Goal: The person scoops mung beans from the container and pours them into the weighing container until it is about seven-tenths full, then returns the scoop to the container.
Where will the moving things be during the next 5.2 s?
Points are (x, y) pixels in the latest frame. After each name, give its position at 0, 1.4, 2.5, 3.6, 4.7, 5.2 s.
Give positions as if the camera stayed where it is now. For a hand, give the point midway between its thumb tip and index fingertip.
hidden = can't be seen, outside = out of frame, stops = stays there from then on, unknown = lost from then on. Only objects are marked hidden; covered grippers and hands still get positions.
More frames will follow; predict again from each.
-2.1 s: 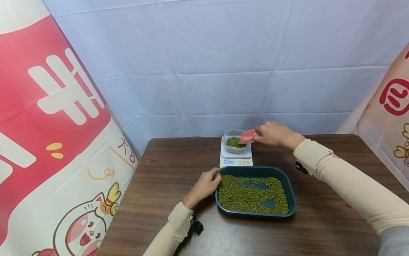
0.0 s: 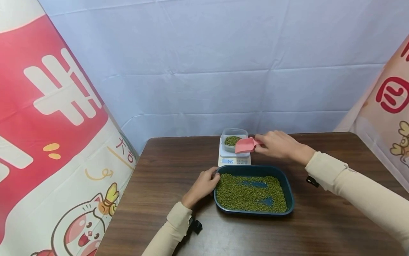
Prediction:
pink plastic scoop: (246, 145) (259, 163) (270, 174) (273, 185) (264, 186) (259, 186)
right hand: (263, 147) (278, 164) (288, 173) (287, 183) (278, 186) (273, 186)

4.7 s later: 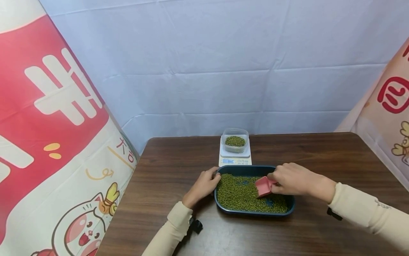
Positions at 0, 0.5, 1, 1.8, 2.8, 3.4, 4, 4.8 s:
pink plastic scoop: (265, 186) (260, 186) (257, 187) (251, 186) (244, 186) (239, 187) (235, 190) (233, 193)
right hand: (279, 186) (274, 186) (271, 187) (264, 187) (258, 186) (251, 187) (244, 190) (244, 193)

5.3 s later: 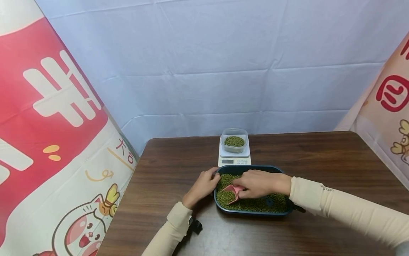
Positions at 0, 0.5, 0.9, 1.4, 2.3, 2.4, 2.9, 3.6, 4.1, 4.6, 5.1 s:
pink plastic scoop: (232, 193) (231, 192) (233, 190) (233, 187) (237, 178) (238, 177) (242, 165) (244, 154) (245, 146) (246, 141) (247, 138)
right hand: (244, 193) (247, 190) (248, 189) (251, 186) (258, 178) (258, 176) (262, 167) (263, 156) (264, 149) (263, 145) (263, 142)

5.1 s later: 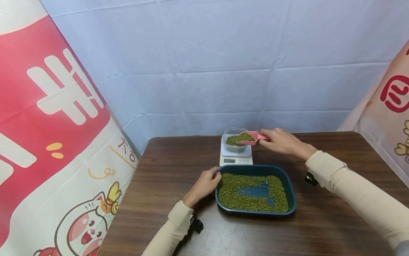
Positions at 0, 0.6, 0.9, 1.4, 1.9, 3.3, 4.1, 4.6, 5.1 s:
pink plastic scoop: (249, 138) (249, 136) (249, 136) (249, 135) (249, 135) (251, 134) (250, 138) (249, 145) (247, 157)
right hand: (265, 142) (266, 140) (264, 139) (264, 138) (263, 137) (265, 136) (265, 141) (266, 148) (265, 158)

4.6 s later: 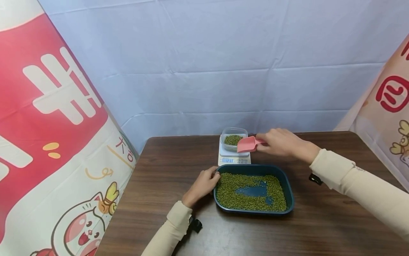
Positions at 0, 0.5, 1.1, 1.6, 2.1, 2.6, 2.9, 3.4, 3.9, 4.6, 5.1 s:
pink plastic scoop: (247, 144) (246, 157) (250, 167) (257, 173) (265, 178) (271, 184) (274, 188) (275, 193) (274, 196) (265, 196) (258, 196)
right hand: (265, 147) (263, 158) (268, 167) (274, 173) (282, 177) (288, 183) (290, 186) (288, 190) (288, 192) (279, 196) (273, 197)

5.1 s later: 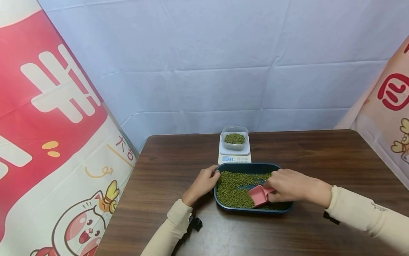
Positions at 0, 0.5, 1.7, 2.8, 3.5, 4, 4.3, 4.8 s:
pink plastic scoop: (259, 195) (255, 195) (243, 192) (232, 190) (230, 191) (230, 190) (230, 188) (234, 184)
right hand: (274, 196) (270, 196) (258, 194) (245, 192) (244, 190) (247, 189) (248, 187) (253, 184)

